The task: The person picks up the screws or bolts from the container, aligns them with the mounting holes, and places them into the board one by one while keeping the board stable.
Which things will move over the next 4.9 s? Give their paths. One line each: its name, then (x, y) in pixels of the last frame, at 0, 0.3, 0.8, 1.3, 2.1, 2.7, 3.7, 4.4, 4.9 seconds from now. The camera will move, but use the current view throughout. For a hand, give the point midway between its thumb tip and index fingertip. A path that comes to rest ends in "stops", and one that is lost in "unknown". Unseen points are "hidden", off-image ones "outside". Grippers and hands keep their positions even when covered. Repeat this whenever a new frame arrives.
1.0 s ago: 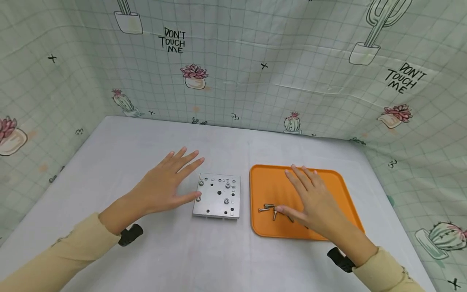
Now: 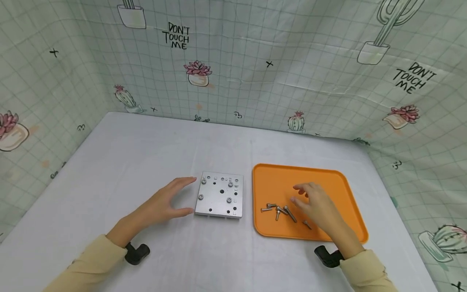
long thick silver bolt: (290, 213) (290, 213) (287, 211) (286, 210) (290, 207) (260, 191) (236, 190) stops
left hand: (197, 194) (200, 199) (203, 202) stops
right hand: (293, 193) (290, 201) (287, 207) (288, 208) (290, 199) (263, 188) (239, 186) (238, 191) (239, 192)

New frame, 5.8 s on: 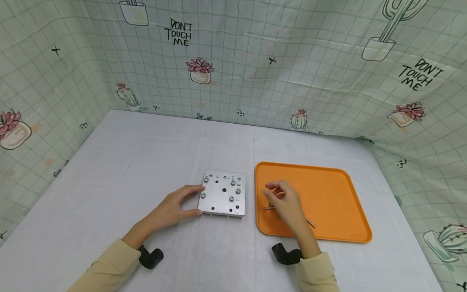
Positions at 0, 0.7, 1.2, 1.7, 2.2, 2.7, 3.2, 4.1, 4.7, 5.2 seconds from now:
thick silver bolt: (285, 209) (285, 209) (282, 207) (282, 206) (282, 207) (282, 207) (266, 201) (239, 203) stops
right hand: (266, 188) (283, 197) (283, 204) (282, 206) (283, 206) (285, 204) (268, 199) (241, 201) (239, 205) (240, 207)

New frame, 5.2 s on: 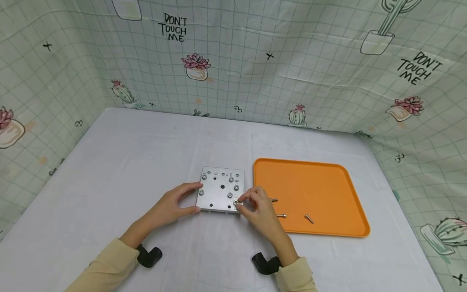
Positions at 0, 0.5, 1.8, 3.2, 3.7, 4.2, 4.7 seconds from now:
slim silver socket screw: (281, 216) (281, 216) (281, 216) (280, 215) (281, 215) (280, 210) (265, 204)
right hand: (239, 204) (244, 198) (283, 205) (284, 216) (284, 214) (282, 210) (269, 203)

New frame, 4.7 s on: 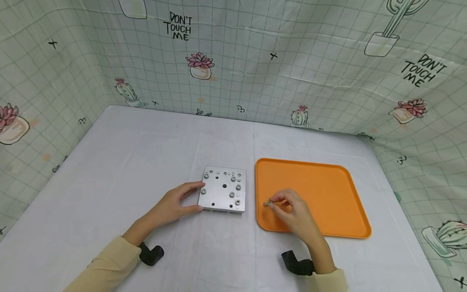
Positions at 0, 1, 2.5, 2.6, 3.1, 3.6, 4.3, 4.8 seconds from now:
slim silver socket screw: (268, 204) (233, 204) stops
right hand: (271, 203) (235, 203) (254, 194) (260, 192) (272, 192) (272, 198) stops

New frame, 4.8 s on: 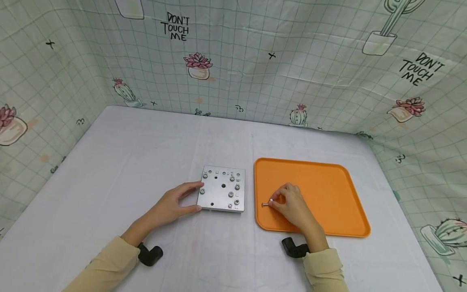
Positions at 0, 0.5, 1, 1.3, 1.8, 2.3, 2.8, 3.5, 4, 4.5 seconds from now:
short thick silver bolt: (271, 200) (269, 189) (257, 177) (246, 172) (239, 172) stops
right hand: (272, 200) (272, 189) (258, 177) (247, 172) (241, 170) (240, 171) (240, 171) (240, 175) (242, 173) (252, 175)

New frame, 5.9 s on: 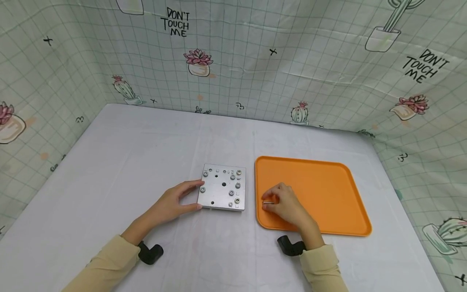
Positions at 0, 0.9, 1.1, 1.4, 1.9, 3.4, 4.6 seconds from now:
slim silver flat-head screw: (268, 203) (268, 203) (266, 203) (265, 204) (264, 201) (225, 198) (213, 202)
right hand: (264, 202) (264, 203) (264, 203) (264, 202) (267, 198) (228, 196) (216, 199)

